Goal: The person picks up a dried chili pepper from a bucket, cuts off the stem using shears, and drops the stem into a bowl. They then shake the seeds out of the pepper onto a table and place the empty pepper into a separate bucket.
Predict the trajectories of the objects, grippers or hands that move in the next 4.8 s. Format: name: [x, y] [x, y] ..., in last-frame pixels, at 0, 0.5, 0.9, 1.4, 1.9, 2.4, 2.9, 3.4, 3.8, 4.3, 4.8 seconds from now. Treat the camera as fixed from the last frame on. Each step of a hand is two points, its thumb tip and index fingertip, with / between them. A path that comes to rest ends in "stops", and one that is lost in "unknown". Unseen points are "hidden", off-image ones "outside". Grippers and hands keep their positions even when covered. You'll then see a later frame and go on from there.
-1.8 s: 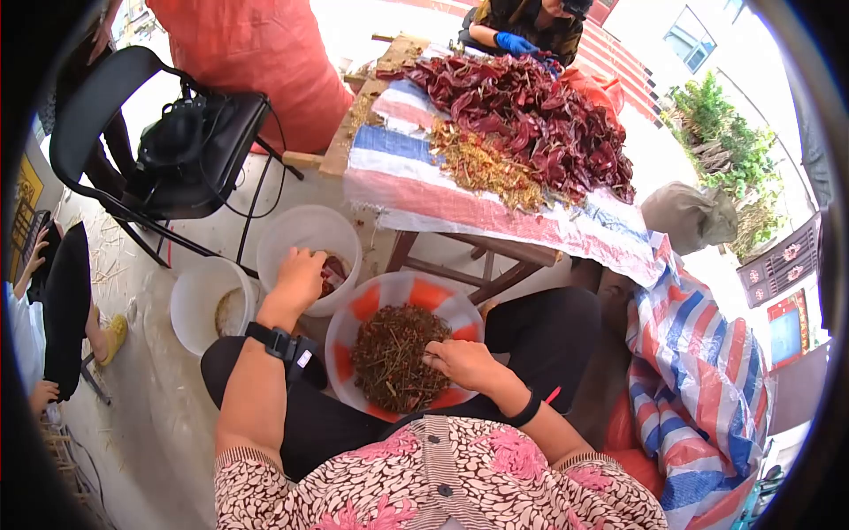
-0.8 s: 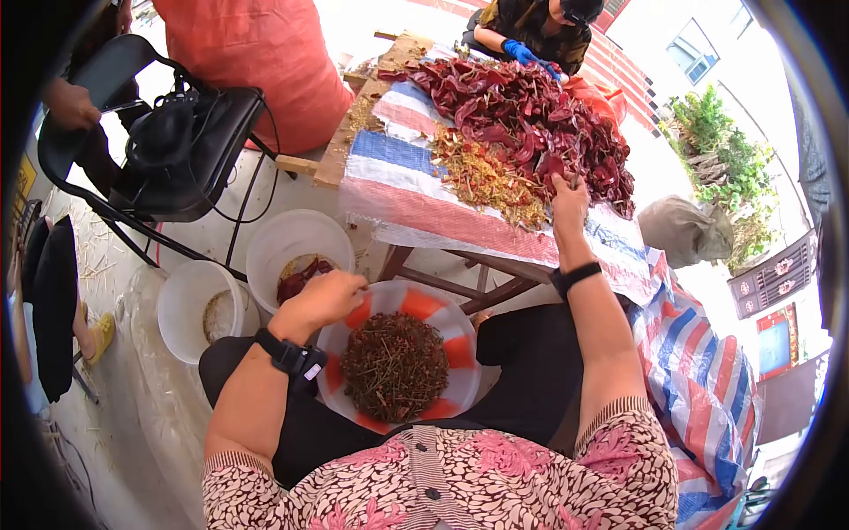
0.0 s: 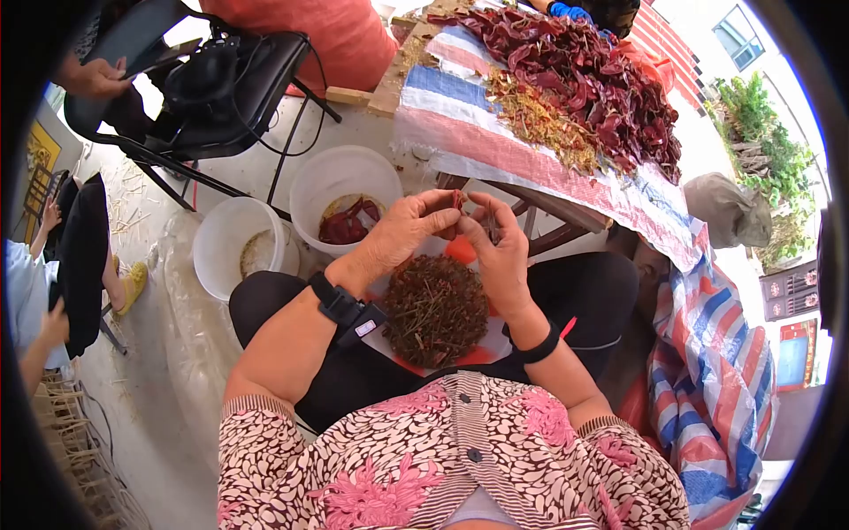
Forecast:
small metal shears: [488, 225] [501, 237] [500, 252] [479, 259] hidden hidden hidden hidden [472, 217] [489, 223] [505, 227]
dried red chili pepper: [458, 203] [463, 226] [452, 247] [382, 198] [383, 205] hidden hidden hidden hidden hidden hidden
dried red chili pepper: hidden hidden hidden hidden hidden hidden hidden [475, 188] [439, 224] [453, 223] [452, 242]
left hand: [458, 214]/[467, 200] [461, 227]/[467, 230] [457, 241]/[467, 241] [380, 211]/[381, 191] [387, 200]/[394, 190] [385, 236]/[393, 224] [384, 241]/[387, 235] [447, 226]/[445, 177] [454, 219]/[452, 206] [453, 214]/[456, 227] [456, 219]/[469, 234]
right hand: [466, 218]/[470, 209] [476, 223]/[479, 221] [489, 224]/[480, 225] [457, 267]/[467, 257] [520, 200]/[520, 197] [580, 103]/[571, 91] [586, 101]/[579, 83] [484, 168]/[482, 166] [454, 203]/[452, 200] [467, 217]/[466, 209] [480, 220]/[476, 221]

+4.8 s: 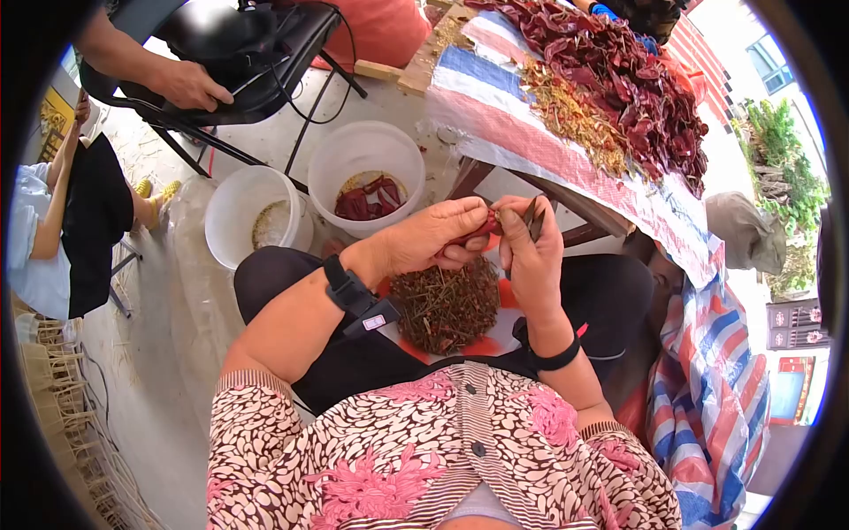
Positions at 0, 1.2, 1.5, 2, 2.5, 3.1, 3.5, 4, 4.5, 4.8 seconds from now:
small metal shears: [533, 221] [507, 232] [501, 232] [498, 235] [504, 263] [505, 250] [494, 257] [501, 284] [506, 268] [500, 271]
dried red chili pepper: [478, 231] [470, 209] [467, 211] [466, 219] [475, 238] [475, 242] [471, 252] [477, 269] [475, 259] [473, 262]
left hand: [484, 207]/[495, 225] [471, 206]/[474, 209] [470, 210]/[473, 213] [473, 219]/[473, 224] [479, 233]/[479, 239] [483, 232]/[479, 242] [479, 249]/[474, 255] [487, 263]/[480, 270] [477, 251]/[473, 259] [478, 253]/[471, 263]
right hand: [509, 211]/[504, 212] [493, 243]/[507, 221] [490, 245]/[503, 223] [488, 247]/[501, 226] [509, 242]/[488, 260] [488, 259]/[499, 241] [482, 266]/[491, 260] [509, 261]/[493, 288] [488, 274]/[493, 261] [486, 277]/[498, 262]

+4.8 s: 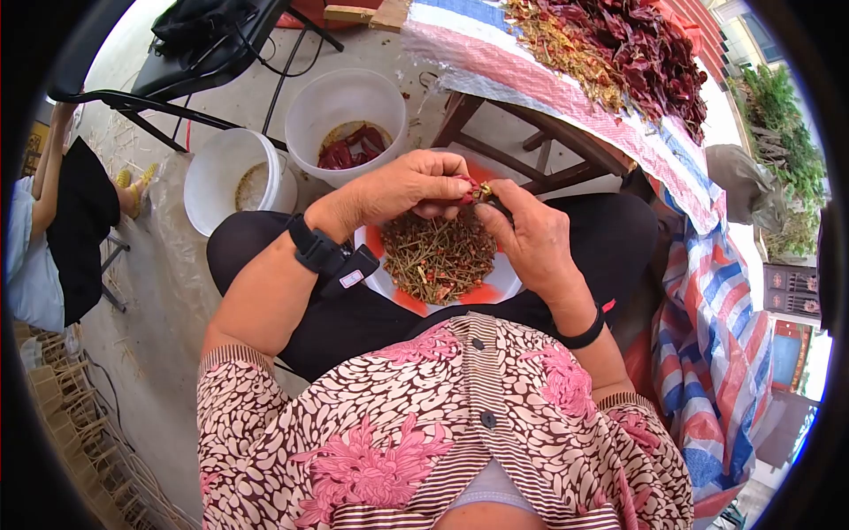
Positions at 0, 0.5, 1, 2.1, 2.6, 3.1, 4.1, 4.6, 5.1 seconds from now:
small metal shears: [496, 203] [491, 202] hidden [490, 200] [487, 193] [506, 195] [500, 197] [486, 189] [496, 196]
dried red chili pepper: [466, 195] [457, 203] [478, 183] [468, 201] [468, 193] [477, 178] [473, 184] [472, 185] [484, 191]
left hand: [470, 184]/[463, 196] [473, 188]/[469, 197] [482, 185]/[482, 181] [473, 199]/[469, 203] [470, 184]/[468, 193] [474, 176]/[476, 176] [472, 181]/[471, 181] [474, 186]/[471, 187] [479, 188]/[476, 193]
right hand: [481, 210]/[493, 193] [482, 209]/[489, 194] [498, 198]/[481, 202] [479, 209]/[477, 201] [478, 197]/[480, 194] [494, 201]/[502, 186] [485, 202]/[491, 197] [481, 198]/[490, 192] [501, 197]/[487, 209]

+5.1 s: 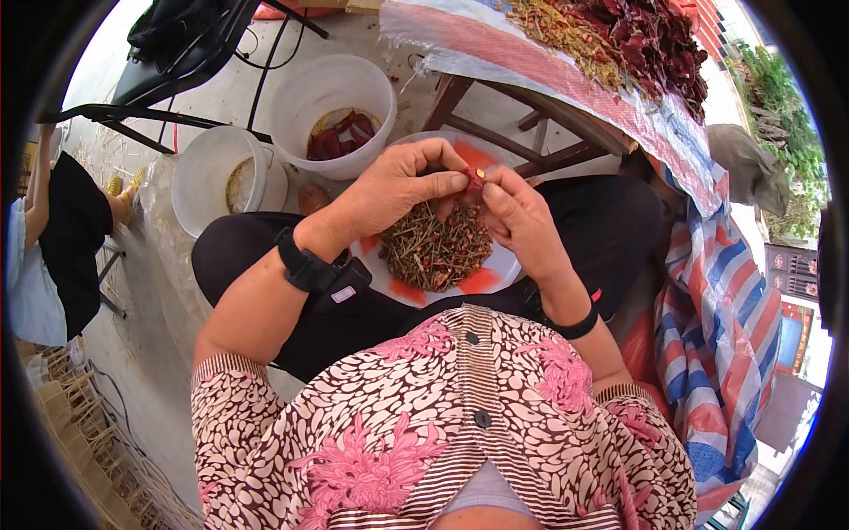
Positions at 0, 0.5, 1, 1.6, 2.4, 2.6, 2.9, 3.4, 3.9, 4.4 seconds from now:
small metal shears: [487, 184] [499, 193] [486, 211] [492, 240] [530, 170] [629, 86] [635, 68] [645, 38] [513, 119] [504, 130]
dried red chili pepper: [472, 180] [465, 189] [458, 212] [455, 243] [358, 125] hidden hidden hidden hidden hidden
dried red chili pepper: hidden hidden hidden hidden hidden hidden [636, 48] [617, 27] [487, 102] [461, 102]
left hand: [466, 178]/[464, 182] [465, 179]/[463, 189] [465, 205]/[455, 214] [458, 236]/[451, 240] [351, 150]/[363, 122] [364, 168]/[374, 144] [376, 167]/[385, 145] [456, 135]/[469, 113] [481, 102]/[489, 86] [461, 115]/[455, 94]
right hand: [491, 186]/[477, 199] [484, 203]/[489, 190] [473, 218]/[478, 204] [499, 222]/[479, 241] [519, 184]/[526, 147] [615, 81]/[619, 79] [645, 36]/[647, 47] [628, 28]/[629, 27] [505, 125]/[503, 111] [499, 141]/[508, 119]

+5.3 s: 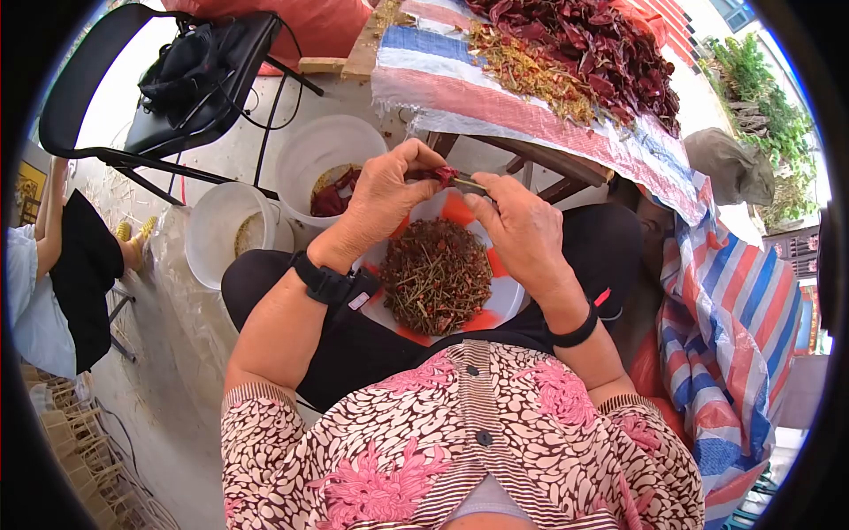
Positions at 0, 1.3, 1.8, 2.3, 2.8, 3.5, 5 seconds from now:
small metal shears: [471, 187] [521, 192] [496, 206] [497, 234] [610, 134] hidden [638, 116]
dried red chili pepper: [439, 176] [464, 207] [462, 248] [449, 233] [375, 176] hidden hidden
dried red chili pepper: hidden hidden hidden hidden hidden [627, 78] [382, 157]
left hand: [438, 186]/[440, 168] [464, 218]/[472, 210] [462, 256]/[468, 257] [443, 245]/[455, 235] [369, 192]/[373, 163] [418, 202]/[421, 183] [374, 172]/[373, 134]
right hand: [475, 201]/[481, 181] [509, 179]/[495, 182] [483, 194]/[479, 204] [482, 242]/[486, 246] [601, 133]/[601, 128] [627, 85]/[635, 87] [637, 117]/[641, 114]

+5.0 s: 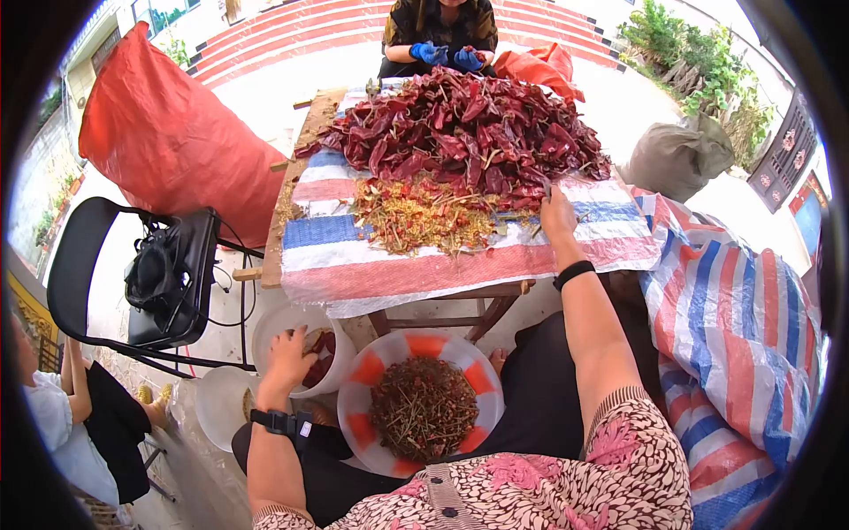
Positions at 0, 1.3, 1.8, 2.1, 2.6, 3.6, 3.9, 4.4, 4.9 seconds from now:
small metal shears: [547, 192] [427, 277] [400, 287] [390, 311] [390, 293] [395, 322] [404, 311] [540, 179] [541, 188]
dried red chili pepper: hidden [397, 308] [375, 315] [371, 314] [374, 324] [365, 337] [369, 332] hidden hidden
left hand: [313, 359]/[304, 327] [360, 316]/[375, 292] [374, 324]/[381, 302] [371, 317]/[375, 303] [373, 330]/[383, 318] [367, 344]/[347, 301] [365, 343]/[355, 310] [303, 336]/[296, 302] [350, 356]/[352, 342]
right hand: [545, 195]/[550, 188] [414, 295]/[404, 280] [383, 308]/[375, 299] [374, 318]/[371, 306] [374, 305]/[377, 308] [384, 342]/[389, 340] [384, 328]/[397, 328] [534, 181]/[540, 170] [536, 194]/[542, 180]

